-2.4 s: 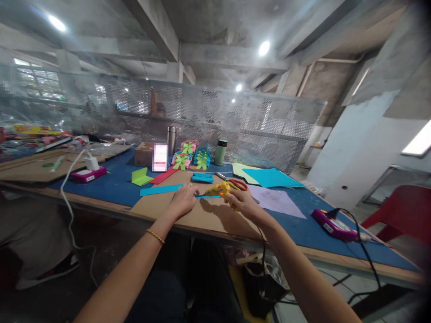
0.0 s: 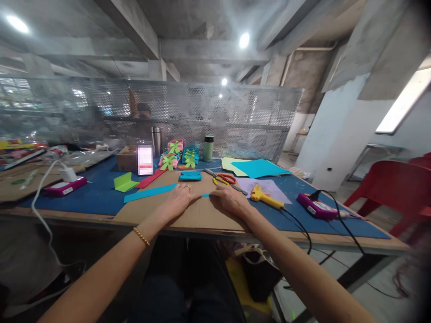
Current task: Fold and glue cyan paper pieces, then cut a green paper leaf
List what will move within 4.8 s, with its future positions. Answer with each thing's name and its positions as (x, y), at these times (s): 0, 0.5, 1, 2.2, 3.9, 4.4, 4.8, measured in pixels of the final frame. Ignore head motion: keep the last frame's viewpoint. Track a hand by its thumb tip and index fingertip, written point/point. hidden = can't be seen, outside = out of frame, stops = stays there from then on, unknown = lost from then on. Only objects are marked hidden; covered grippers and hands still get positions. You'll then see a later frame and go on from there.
left hand: (191, 196)/(202, 195) (186, 196)/(195, 197) (195, 196)/(202, 196) (196, 197)/(205, 196) (183, 197)/(187, 197) unknown

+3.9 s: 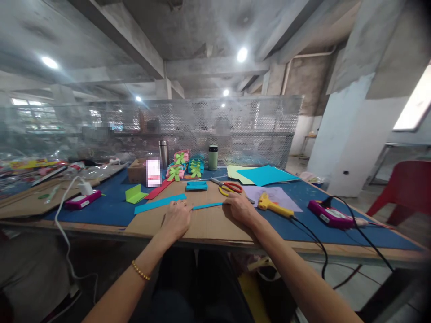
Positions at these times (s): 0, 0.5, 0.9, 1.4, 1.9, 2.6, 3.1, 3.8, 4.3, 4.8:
folded cyan paper piece: (197, 186) (197, 186) (204, 185) (206, 184) (208, 189) (210, 196) stops
right hand: (230, 203)/(226, 208) (229, 203)/(225, 207) (228, 202)/(225, 207) (229, 203)/(223, 205) (222, 186)/(217, 184) (219, 195)/(216, 197) (217, 195)/(211, 195) (215, 196)/(213, 197) (215, 195)/(210, 190) (217, 193)/(217, 186)

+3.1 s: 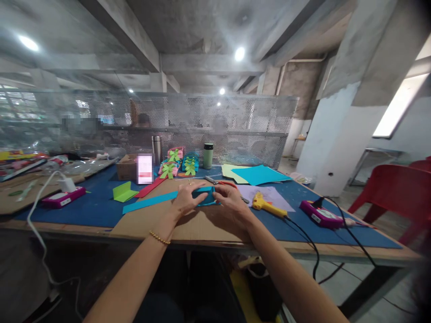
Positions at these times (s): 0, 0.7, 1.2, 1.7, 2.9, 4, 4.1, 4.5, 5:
right hand: (212, 194)/(206, 194) (210, 195)/(208, 196) (210, 194)/(205, 188) (213, 192)/(212, 184) (214, 191)/(211, 191) (214, 190)/(217, 194) stops

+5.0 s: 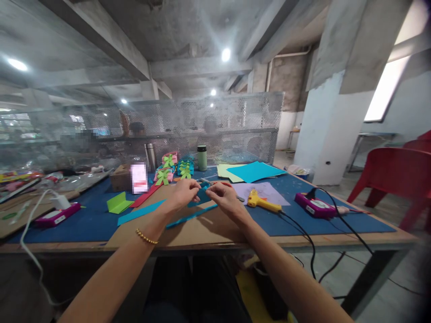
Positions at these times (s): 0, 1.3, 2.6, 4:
yellow hot glue gun: (259, 202) (259, 202) hidden (182, 214)
folded cyan paper piece: (202, 195) (177, 185) stops
left hand: (196, 190)/(201, 190) (169, 186)/(175, 184) stops
right hand: (207, 191)/(208, 195) (252, 183)/(246, 184) unknown

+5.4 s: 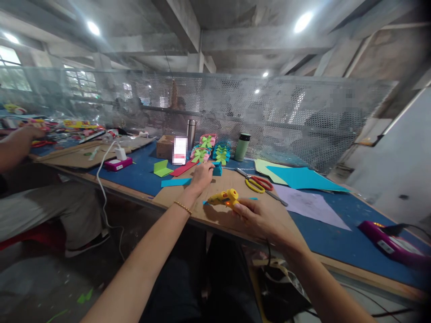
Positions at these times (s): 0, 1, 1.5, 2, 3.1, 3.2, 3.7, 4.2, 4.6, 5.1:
yellow hot glue gun: (229, 197) (229, 198) (230, 197) (253, 191) (307, 212) stops
narrow cyan paper strip: (207, 203) (207, 203) (207, 203) (207, 203) (208, 202) (209, 202) (243, 169) (289, 198) (290, 202) (239, 170)
folded cyan paper piece: (217, 169) (217, 170) (217, 170) (217, 170) (216, 168) (217, 168) (219, 169) (223, 174) (225, 177) (226, 177)
left hand: (211, 169)/(216, 168) (211, 169)/(216, 168) (211, 169)/(216, 169) (211, 169)/(215, 168) (210, 168)/(215, 167) (210, 168)/(215, 167) (213, 169)/(216, 168) (217, 173)/(221, 172) (220, 175)/(224, 174) (221, 176)/(225, 176)
right hand: (232, 203)/(234, 216) (233, 203)/(239, 217) (233, 202)/(238, 216) (259, 197)/(256, 210) (214, 202)/(213, 202) (214, 204)/(214, 204) (238, 173)/(242, 174) (237, 178)/(238, 179) (238, 179)/(238, 181) (236, 179)/(235, 181)

